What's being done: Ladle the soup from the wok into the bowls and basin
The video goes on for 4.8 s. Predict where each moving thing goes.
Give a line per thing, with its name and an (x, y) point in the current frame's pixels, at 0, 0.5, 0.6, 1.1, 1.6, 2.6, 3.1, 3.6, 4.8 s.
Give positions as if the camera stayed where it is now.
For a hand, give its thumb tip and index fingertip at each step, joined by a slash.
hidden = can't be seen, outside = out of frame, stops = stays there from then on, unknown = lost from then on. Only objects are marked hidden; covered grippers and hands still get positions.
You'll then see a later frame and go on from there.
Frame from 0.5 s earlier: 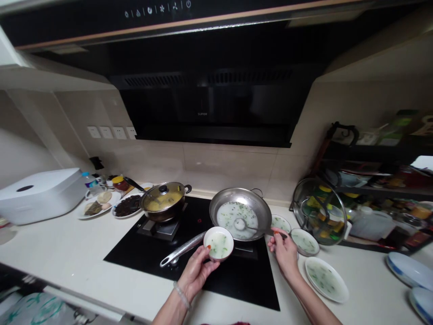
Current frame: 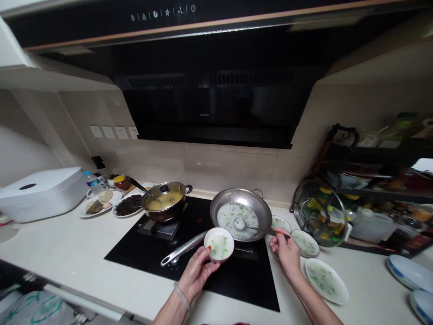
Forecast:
long metal ladle: (260, 229) (259, 234) (259, 234) (261, 232) (260, 229) (256, 240) (259, 233) stops
right hand: (277, 229)/(275, 229) (278, 231)/(277, 232) (278, 232)/(278, 233) (278, 230)/(276, 230) (279, 228)/(277, 228) (281, 248)/(273, 241) (271, 237)/(267, 233) (276, 232)/(274, 232) (278, 233)/(274, 232)

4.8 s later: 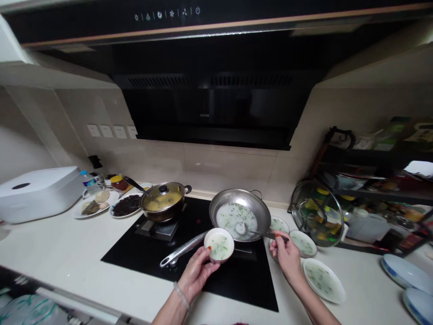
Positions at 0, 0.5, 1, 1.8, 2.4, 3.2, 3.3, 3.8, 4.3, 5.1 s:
long metal ladle: (260, 234) (260, 233) (260, 232) (262, 229) (258, 233) (251, 242) (253, 235) (263, 227) stops

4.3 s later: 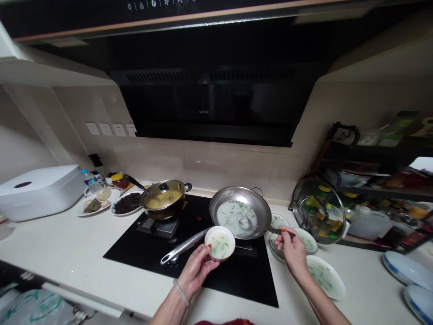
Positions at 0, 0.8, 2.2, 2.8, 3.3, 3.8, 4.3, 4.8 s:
long metal ladle: (265, 228) (265, 228) (251, 243) (264, 227) (262, 232) (265, 230) stops
right hand: (283, 227)/(280, 227) (283, 228)/(282, 228) (274, 254)/(263, 246) (282, 232)/(277, 228) (277, 232)/(274, 230) (282, 230)/(279, 229) (282, 229)/(280, 229) (284, 229)/(282, 230)

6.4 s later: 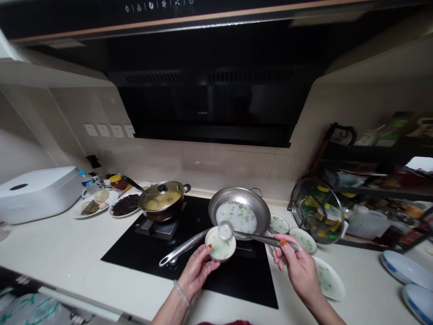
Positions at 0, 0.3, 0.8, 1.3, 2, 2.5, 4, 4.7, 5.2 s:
long metal ladle: (257, 238) (255, 242) (264, 230) (262, 233) (263, 230) (263, 230) (269, 231) (264, 230) (264, 229)
right hand: (283, 242)/(275, 236) (278, 261)/(270, 249) (278, 234)/(275, 231) (280, 232)/(278, 231) (282, 230)/(281, 230) (283, 229)/(282, 229) (284, 237)/(282, 232) (277, 230)/(275, 228) (281, 229)/(280, 228)

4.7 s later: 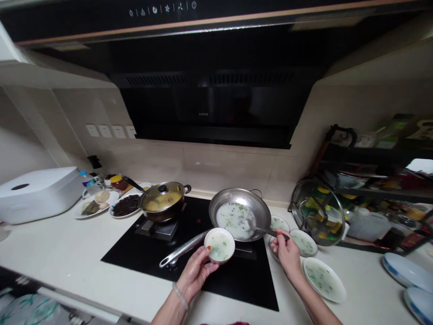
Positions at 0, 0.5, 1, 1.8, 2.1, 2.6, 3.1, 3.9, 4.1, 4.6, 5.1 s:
long metal ladle: (265, 231) (265, 230) (264, 229) (258, 238) (253, 247) (266, 234) stops
right hand: (278, 231)/(276, 230) (282, 230)/(280, 230) (283, 230)/(281, 230) (285, 241)/(278, 236) (279, 263)/(268, 253) (287, 242)/(282, 236) (278, 237)/(273, 231) (282, 232)/(280, 232) stops

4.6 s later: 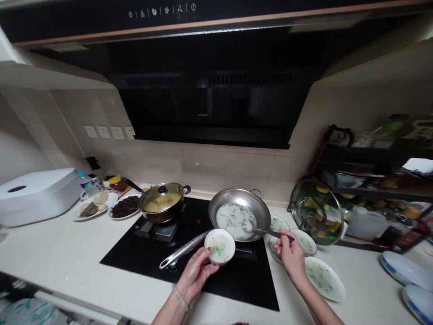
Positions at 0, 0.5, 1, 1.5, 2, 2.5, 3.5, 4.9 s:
long metal ladle: (267, 232) (266, 231) (264, 230) (266, 229) (258, 239) (262, 236) (264, 231) (266, 230)
right hand: (282, 231)/(280, 231) (283, 230)/(280, 231) (284, 230)/(281, 230) (287, 228)/(283, 228) (283, 243)/(276, 237) (288, 248)/(281, 239) (281, 230)/(279, 230) (284, 230)/(283, 231)

